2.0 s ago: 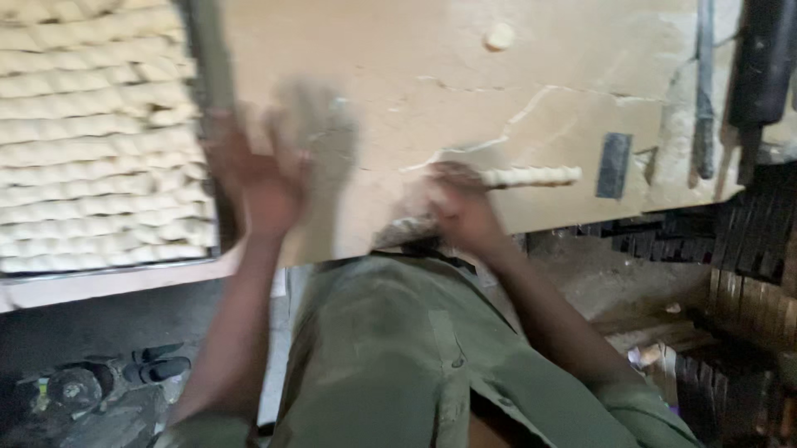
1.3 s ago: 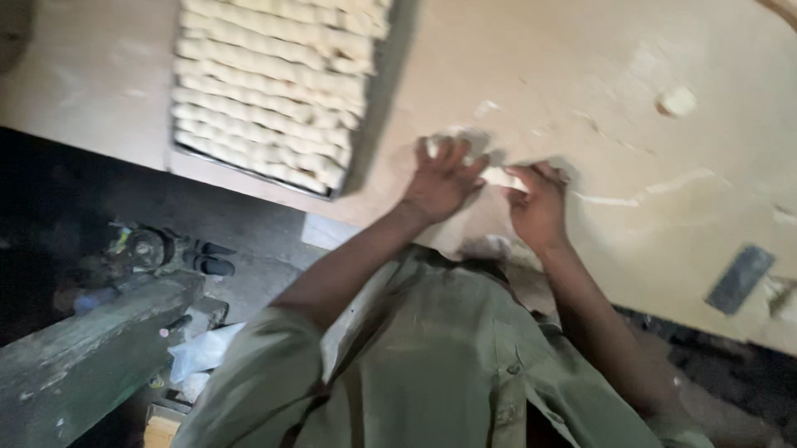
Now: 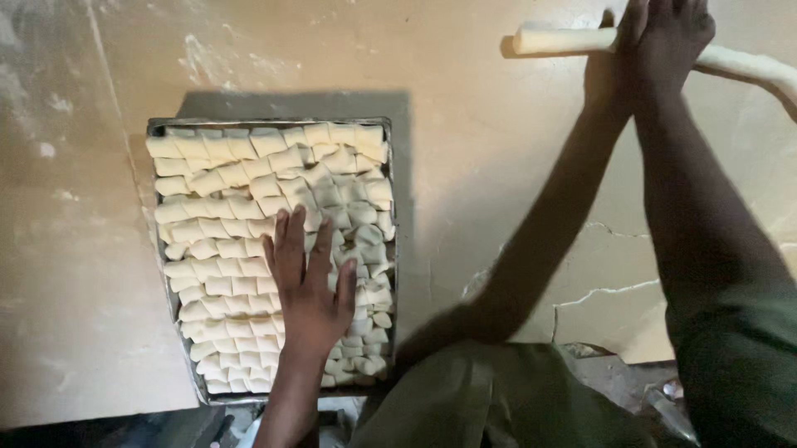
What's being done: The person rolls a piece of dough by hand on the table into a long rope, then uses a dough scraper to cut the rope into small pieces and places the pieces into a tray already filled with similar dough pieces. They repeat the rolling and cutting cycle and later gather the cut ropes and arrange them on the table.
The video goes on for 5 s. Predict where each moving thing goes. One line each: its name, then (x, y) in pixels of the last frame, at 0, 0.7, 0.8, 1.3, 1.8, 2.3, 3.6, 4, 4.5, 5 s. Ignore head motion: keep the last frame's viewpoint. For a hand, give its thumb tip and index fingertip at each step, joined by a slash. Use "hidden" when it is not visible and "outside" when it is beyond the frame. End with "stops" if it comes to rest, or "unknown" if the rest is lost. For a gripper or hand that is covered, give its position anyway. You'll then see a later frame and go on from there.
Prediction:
long dough rope: (673, 50) (663, 239) (653, 268) (636, 268) (611, 326) (622, 247) (609, 303) (624, 295) (610, 289) (636, 325)
left hand: (355, 255)/(335, 215) (524, 219)/(516, 183) (515, 273)/(502, 244) (630, 225)/(624, 186) (576, 357)/(585, 322) (572, 191)/(569, 157) (474, 295)/(462, 260) (461, 300)/(460, 263) (452, 247)/(445, 209) (446, 329)/(425, 299)
right hand: (630, 22)/outside (744, 265)/(783, 243) (734, 271)/(775, 248) (662, 208)/(681, 178) (666, 340)/(695, 312) (594, 188)/(606, 157) (693, 273)/(702, 243) (713, 275)/(738, 258) (719, 243)/(743, 220) (688, 320)/(724, 293)

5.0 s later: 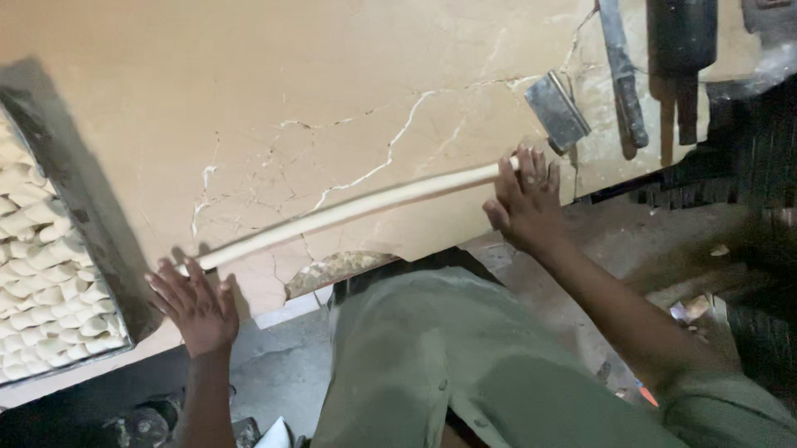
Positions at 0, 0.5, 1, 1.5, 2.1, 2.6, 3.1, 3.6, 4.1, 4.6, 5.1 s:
metal dough scraper: (557, 111) (562, 74) (246, 288) (188, 255) (220, 245) (266, 231) (302, 218) (346, 204) (386, 192) (434, 184) (476, 177)
long dough rope: (349, 209) (355, 191) (350, 202) (300, 226) (318, 220) (319, 219) (333, 211) (337, 211) stops
left hand: (224, 280)/(185, 254) (272, 240)/(265, 211) (181, 264)/(171, 247) (192, 260)/(184, 241) (237, 253)/(228, 226) (271, 245)/(264, 219) (310, 232)/(304, 205) (347, 220)/(338, 193) (380, 210)/(375, 183) (416, 200)/(412, 172) (455, 191)/(450, 165)
right hand: (490, 203)/(506, 159) (555, 96)/(586, 70) (290, 286)/(275, 253) (229, 265)/(212, 227) (270, 249)/(260, 217) (310, 238)/(308, 201) (345, 227)/(342, 190) (381, 214)/(382, 179) (413, 206)/(416, 173) (451, 197)/(459, 169) (485, 195)/(497, 166)

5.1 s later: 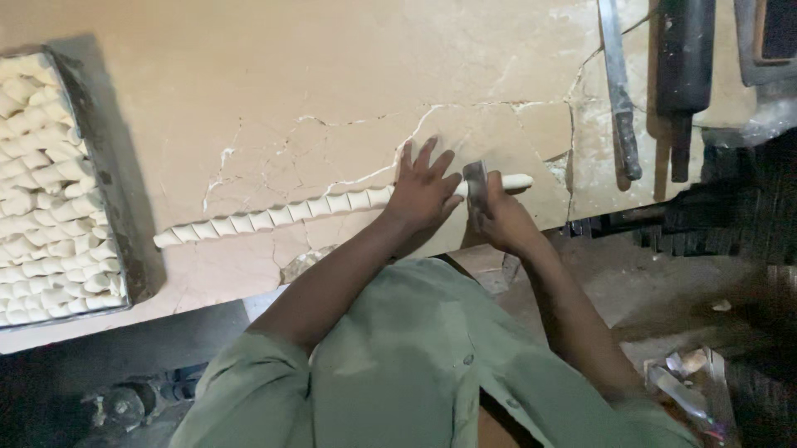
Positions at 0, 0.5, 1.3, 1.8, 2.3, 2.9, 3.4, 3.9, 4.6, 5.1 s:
metal dough scraper: (474, 188) (512, 180) (557, 121) (517, 98) (511, 107) stops
long dough rope: (345, 203) (340, 203) (345, 202) (345, 202) (336, 206) (387, 199) (387, 199) (409, 196) outside outside
left hand: (456, 202)/(454, 178) (487, 199)/(487, 174) (454, 172)/(445, 144) (185, 243)/(154, 227) (251, 230)/(241, 199) (44, 272)/(5, 239) (84, 253)/(40, 220) (389, 230)/(382, 193) (72, 290)/(47, 261) (115, 274)/(76, 242)
right hand: (484, 209)/(497, 183) (510, 203)/(528, 178) (552, 143)/(559, 126) (505, 119)/(526, 118) (279, 230)/(270, 197) (92, 286)/(58, 247) (127, 283)/(113, 237) (435, 205)/(451, 175) (138, 278)/(104, 257) (145, 310)/(122, 270)

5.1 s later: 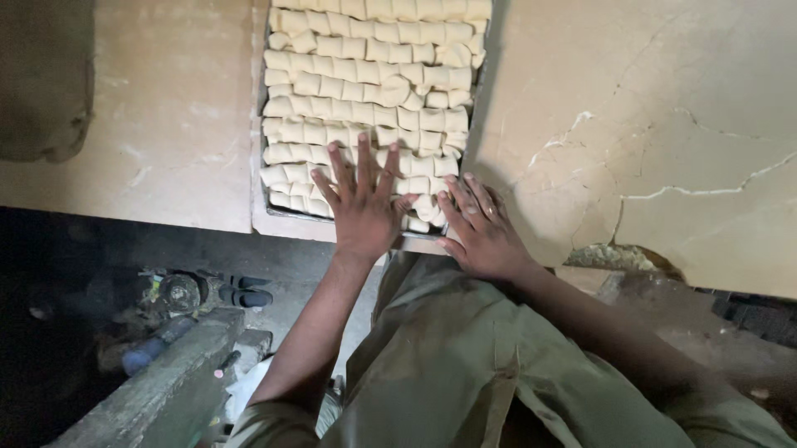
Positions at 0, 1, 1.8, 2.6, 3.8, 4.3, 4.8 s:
long dough rope: hidden hidden hidden outside (655, 198) (656, 191) (663, 158)
left hand: (417, 196)/(395, 149) outside (422, 123)/(416, 98) outside (658, 201)/(670, 162) (622, 214)/(642, 169) (614, 116)/(623, 66)
right hand: (439, 243)/(440, 196) outside (760, 185)/(778, 171) outside (662, 211)/(679, 171) (703, 201)/(735, 169) (654, 107)/(700, 80)

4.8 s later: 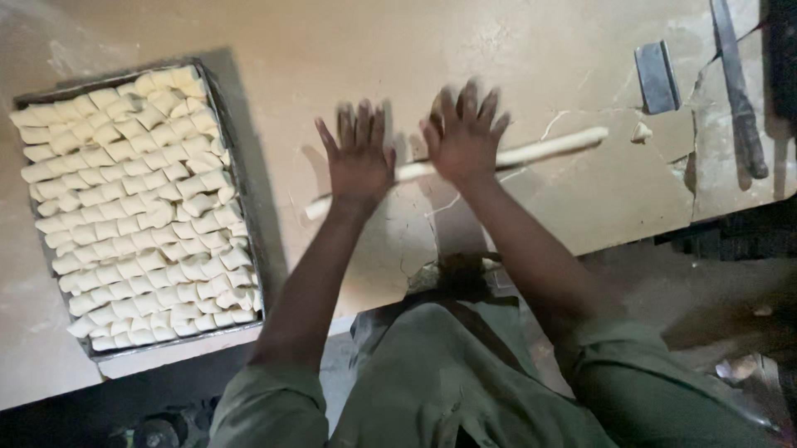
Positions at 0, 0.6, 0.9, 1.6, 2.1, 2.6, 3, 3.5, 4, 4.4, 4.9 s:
metal dough scraper: (656, 77) (656, 77) (656, 77) (656, 77) (656, 77) (641, 56) (384, 273) (351, 237) (392, 225) (406, 225) (446, 220)
long dough rope: (456, 163) (476, 213) (464, 167) (457, 170) (452, 230) (462, 213) (465, 213) (460, 219) (463, 218) stops
left hand: (392, 147)/(377, 107) (382, 251)/(365, 218) (346, 173)/(337, 136) (325, 161)/(301, 130) (373, 274)/(339, 251) (401, 241)/(395, 216) (312, 260)/(307, 249) (331, 258)/(324, 235) (359, 248)/(357, 227) (391, 244)/(387, 220) (427, 237)/(425, 210)
right hand: (427, 126)/(451, 91) (526, 204)/(529, 171) (536, 115)/(554, 88) (551, 111)/(575, 79) (582, 232)/(586, 194) (636, 62)/(638, 58) (401, 282)/(395, 255) (365, 255)/(362, 222) (400, 243)/(401, 209) (431, 246)/(431, 205) (467, 238)/(463, 199)

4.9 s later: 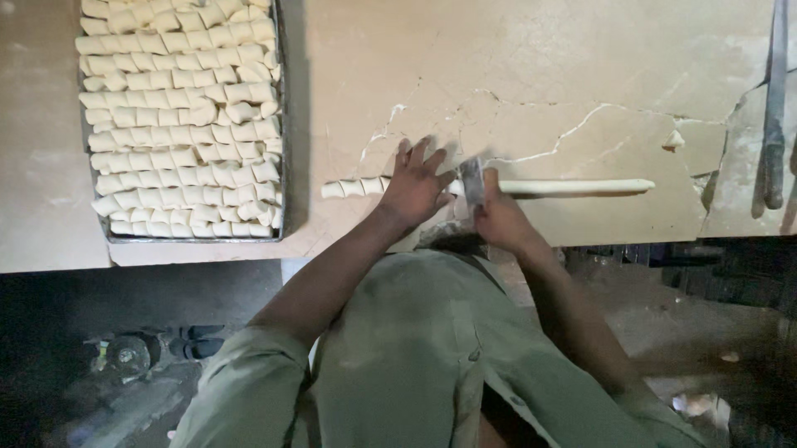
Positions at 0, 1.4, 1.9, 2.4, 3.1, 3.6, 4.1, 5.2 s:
metal dough scraper: (472, 185) (583, 184) (618, 186) (653, 184) (668, 208) stops
small dough scrap: (674, 141) (674, 141) (674, 141) (674, 141) (647, 139) (639, 91) (641, 43) (527, 98)
left hand: (447, 202)/(450, 175) (540, 203)/(543, 171) (572, 202)/(575, 172) (597, 198)/(605, 176) (602, 149)/(604, 141) (616, 107)/(621, 99) (568, 84)/(575, 54) (393, 188)/(390, 160)
right hand: (485, 210)/(491, 171) (579, 207)/(593, 178) (606, 208)/(625, 177) (638, 209)/(651, 183) (624, 156)/(628, 136) (630, 102)/(633, 94) (618, 77)/(624, 51) (420, 189)/(421, 164)

